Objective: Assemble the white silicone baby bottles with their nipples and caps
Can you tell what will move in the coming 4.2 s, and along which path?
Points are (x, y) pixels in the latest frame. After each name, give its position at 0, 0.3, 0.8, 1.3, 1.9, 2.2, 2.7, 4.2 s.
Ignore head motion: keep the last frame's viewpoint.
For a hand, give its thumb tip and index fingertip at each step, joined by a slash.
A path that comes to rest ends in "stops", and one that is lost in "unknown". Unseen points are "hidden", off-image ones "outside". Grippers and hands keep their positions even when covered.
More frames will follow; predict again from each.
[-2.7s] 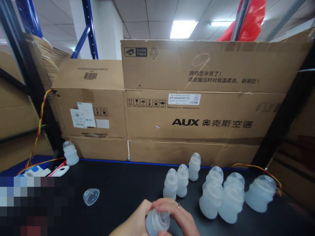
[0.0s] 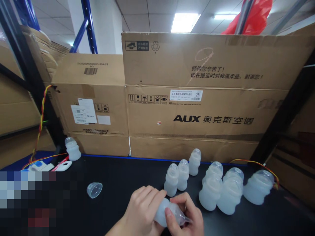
white silicone baby bottle: (164, 212) (168, 207) (178, 202) (174, 204) (161, 204) (156, 209) (163, 206) (164, 211)
clear dome cap: (94, 189) (94, 189) (122, 180) (140, 174) (138, 175) (141, 174) (151, 188) (160, 195)
nipple with screw ring: hidden (183, 202) (178, 196) (175, 197) (161, 194) (156, 198) (153, 191) (159, 198)
left hand: (162, 211)/(167, 196) (137, 172)/(133, 169) (121, 165)/(117, 169) (142, 179)/(144, 169) (142, 181)/(140, 170) (145, 177)/(146, 173) (156, 211)/(156, 185) (156, 214)/(166, 197)

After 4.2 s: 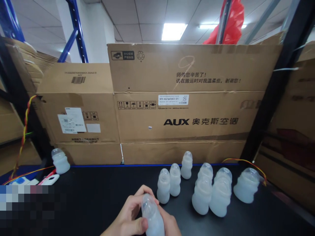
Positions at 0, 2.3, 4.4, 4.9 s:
white silicone baby bottle: (154, 222) (144, 200) (147, 192) (146, 192)
clear dome cap: (148, 205) (144, 188) (147, 180) (146, 179)
nipple with screw ring: (149, 208) (144, 190) (147, 183) (146, 182)
white silicone baby bottle: (205, 174) (205, 174) (205, 174) (193, 171)
white silicone baby bottle: (202, 195) (202, 195) (202, 195) (194, 194)
white silicone baby bottle: (223, 177) (223, 177) (223, 177) (205, 167)
white silicone baby bottle: (220, 197) (220, 197) (220, 197) (208, 183)
white silicone baby bottle: (247, 185) (247, 185) (247, 185) (222, 189)
clear dome cap: (204, 184) (204, 184) (204, 184) (195, 182)
left hand: (143, 226)/(156, 206) (147, 196)/(144, 187) (150, 200)/(145, 180) (149, 198)/(144, 179)
right hand: (140, 226)/(144, 204) (249, 164)/(254, 159) (219, 185)/(220, 156) unknown

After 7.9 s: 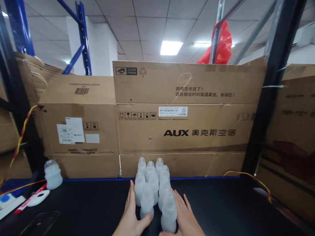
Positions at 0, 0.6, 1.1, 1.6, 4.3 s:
white silicone baby bottle: (147, 203) (139, 199) (141, 196) stops
clear dome cap: (147, 191) (139, 186) (140, 183) stops
nipple with screw ring: (147, 195) (139, 190) (140, 186) stops
white silicone baby bottle: (140, 187) (140, 177) stops
white silicone baby bottle: (169, 212) (169, 215) (160, 212) (154, 203) (154, 203)
clear dome cap: (169, 199) (170, 201) (160, 198) (154, 190) (154, 190)
left hand: (148, 210)/(131, 183) (142, 203)/(133, 182) (144, 207)/(134, 183) (147, 224)/(132, 184) (151, 210)/(160, 193)
right hand: outside/(164, 190) (171, 221)/(175, 209) (164, 227)/(167, 232) (166, 234)/(157, 220) outside

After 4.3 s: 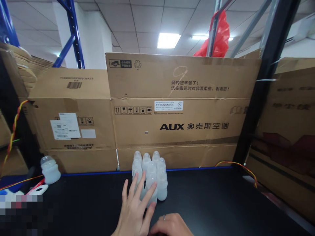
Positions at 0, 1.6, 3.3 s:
white silicone baby bottle: (151, 190) (153, 216) (158, 226)
clear dome cap: (152, 180) (162, 212) (175, 221)
translucent screw ring: hidden (157, 215) (168, 223)
left hand: (147, 199)/(156, 183) (159, 221)/(153, 213) outside/(167, 222)
right hand: outside (162, 222)/(155, 209) (172, 211)/(171, 220)

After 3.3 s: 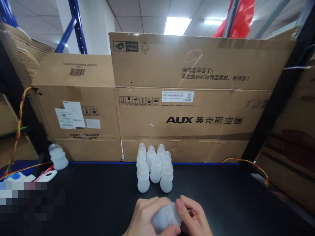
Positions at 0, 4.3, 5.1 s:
white silicone baby bottle: (164, 219) (156, 197) (172, 197)
clear dome cap: (181, 214) (173, 206) hidden
translucent screw ring: (173, 215) (179, 185) (180, 179)
left hand: (179, 232)/(171, 214) (157, 205)/(149, 178) (165, 221)/(161, 206)
right hand: (179, 205)/(176, 213) (176, 180)/(173, 182) (169, 208)/(172, 202)

